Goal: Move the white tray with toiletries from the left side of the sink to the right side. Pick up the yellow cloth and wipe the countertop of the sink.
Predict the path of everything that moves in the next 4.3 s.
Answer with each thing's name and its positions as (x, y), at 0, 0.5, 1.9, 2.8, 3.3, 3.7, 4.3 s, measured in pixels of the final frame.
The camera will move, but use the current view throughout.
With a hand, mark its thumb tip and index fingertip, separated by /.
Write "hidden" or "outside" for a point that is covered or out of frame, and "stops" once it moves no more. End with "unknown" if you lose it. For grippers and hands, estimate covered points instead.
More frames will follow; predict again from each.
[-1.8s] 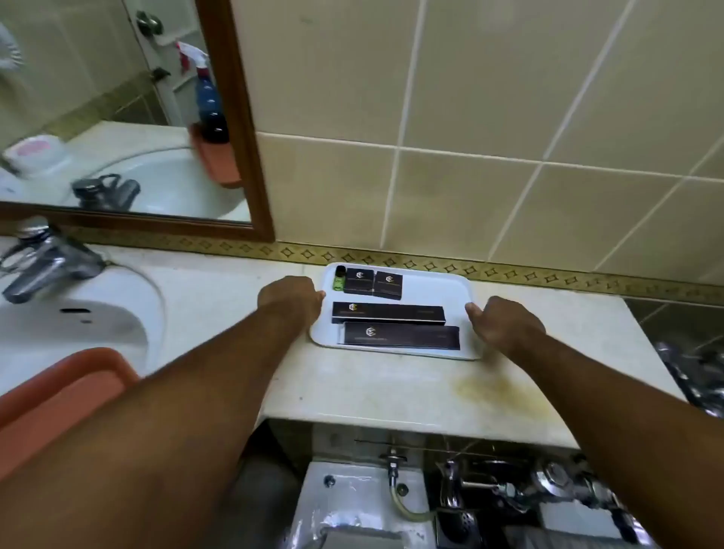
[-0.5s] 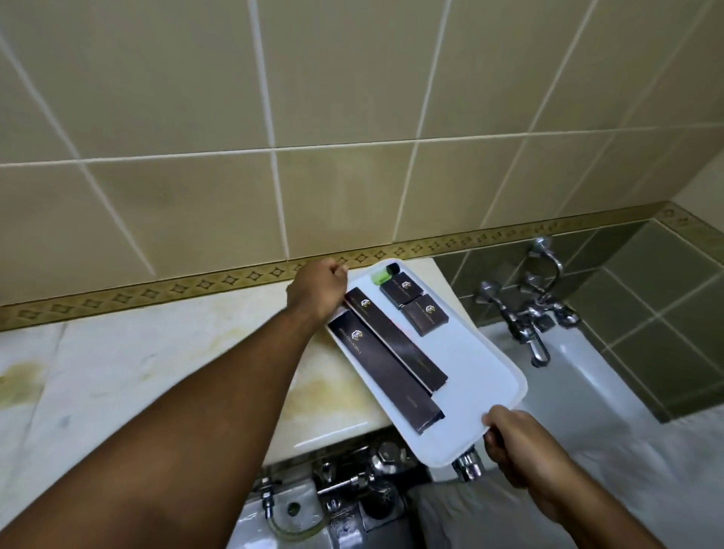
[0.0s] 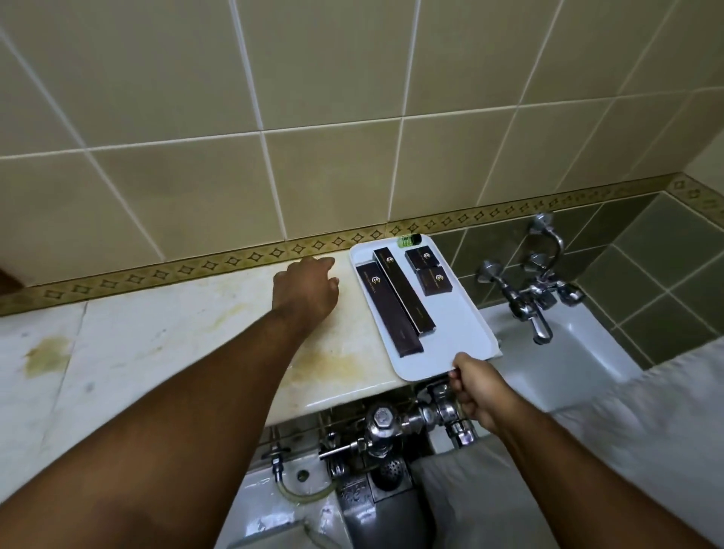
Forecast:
yellow cloth: hidden outside outside (238, 337) (262, 316) (179, 375) (234, 383)
left hand: (334, 278)/(330, 260) (133, 460)/(140, 423) outside (95, 418)/(40, 387) (106, 420)/(53, 391) stops
right hand: (456, 366)/(455, 376) (302, 397)/(311, 409) outside (243, 343)/(243, 302) (262, 310)/(270, 280) (185, 385)/(170, 352) (252, 393)/(232, 365)

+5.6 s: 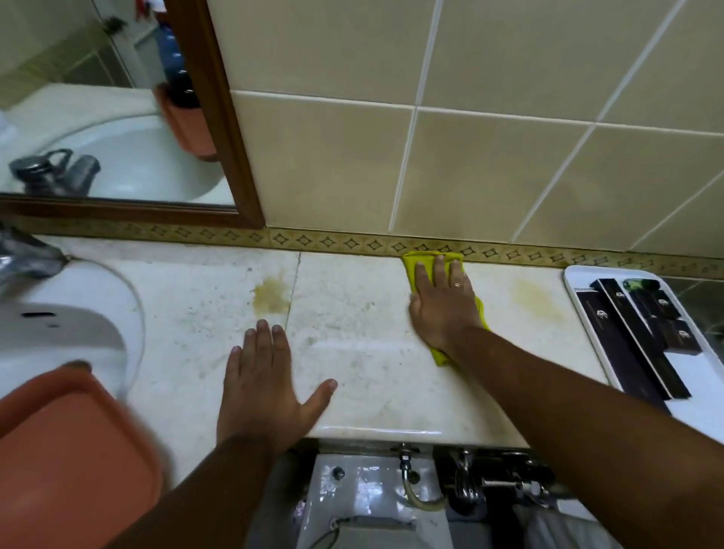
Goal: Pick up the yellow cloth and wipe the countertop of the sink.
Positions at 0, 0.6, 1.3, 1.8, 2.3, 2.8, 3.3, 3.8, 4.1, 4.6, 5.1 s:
yellow cloth: (445, 306) (443, 343) (423, 374) (434, 410) (416, 401) (396, 397) (530, 398) (478, 406) (478, 329) (418, 353) (405, 339)
left hand: (327, 379)/(274, 332) (221, 278)/(182, 252) (214, 278)/(190, 254) (215, 280)/(192, 254) (216, 279)/(193, 254) (216, 279)/(193, 256) (388, 321)/(380, 279) (402, 316)/(388, 281) (403, 316)/(392, 278) (405, 318)/(390, 281) (410, 327)/(389, 272)
right hand: (417, 293)/(425, 261) (409, 336)/(395, 304) (362, 356)/(333, 338) (363, 402)/(333, 374) (347, 394)/(316, 367) (336, 397)/(308, 368) (514, 381)/(520, 343) (494, 378)/(487, 338) (484, 306)/(482, 271) (429, 333)/(416, 298) (416, 328)/(405, 293)

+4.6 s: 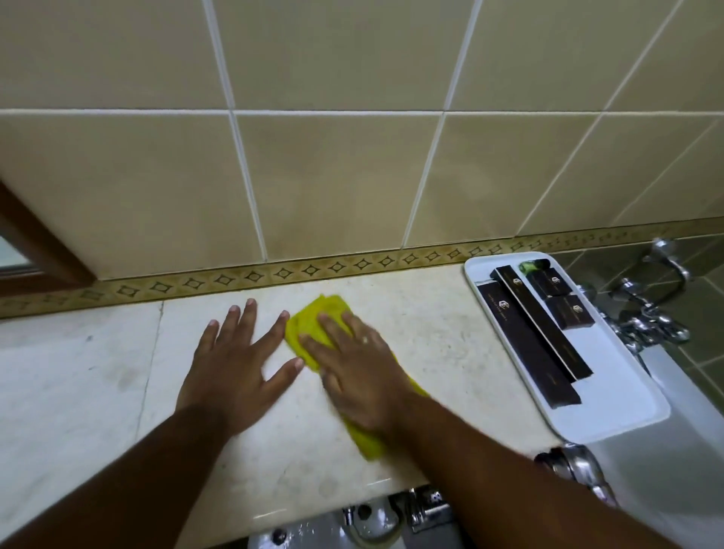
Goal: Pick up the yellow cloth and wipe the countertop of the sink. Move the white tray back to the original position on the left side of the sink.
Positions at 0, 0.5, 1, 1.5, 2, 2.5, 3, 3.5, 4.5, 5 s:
white tray with toiletries: (560, 340) (560, 340) (560, 340) (560, 340) (560, 340) (560, 340) (567, 343) (539, 344) (358, 361) (310, 340)
yellow cloth: (351, 371) (335, 361) (400, 325) (209, 362) (179, 356) (158, 356) (98, 379) stops
left hand: (296, 359)/(279, 314) (301, 370)/(273, 306) (95, 394)/(74, 345) (66, 399)/(79, 357) outside (114, 413)/(87, 338) (491, 319)/(458, 282) (470, 284)/(455, 275) (241, 451)/(257, 466) (197, 431)/(221, 441)
right hand: (328, 370)/(309, 331) (313, 366)/(296, 326) (358, 328)/(347, 292) (169, 386)/(197, 344) (167, 336)/(172, 326) (159, 409)/(158, 338) (612, 409)/(605, 413) (597, 423)/(581, 454) (468, 346)/(471, 359) (411, 314)/(415, 324)

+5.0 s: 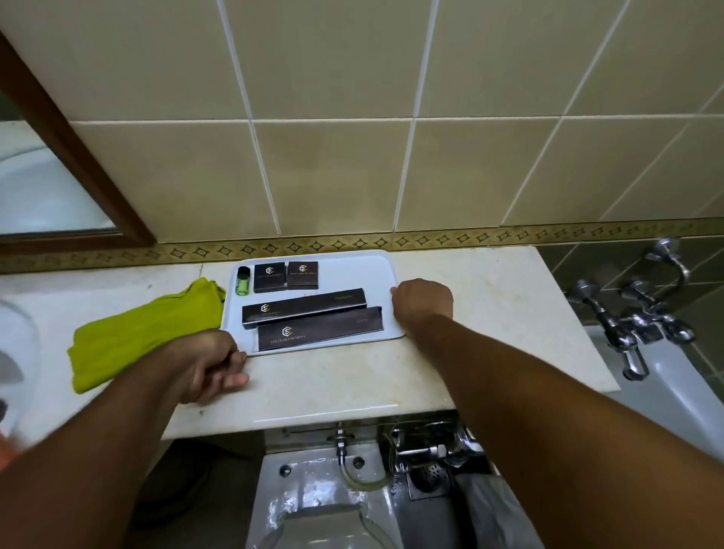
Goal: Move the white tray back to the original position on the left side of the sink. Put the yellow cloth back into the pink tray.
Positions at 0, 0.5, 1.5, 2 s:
yellow cloth: (145, 333) (145, 333) (189, 313) (16, 463)
left hand: (222, 356)/(237, 363) (231, 350)/(247, 361) (80, 342)/(64, 352) outside
right hand: (398, 286)/(404, 297) (399, 281)/(410, 292) (159, 308)/(189, 285) outside

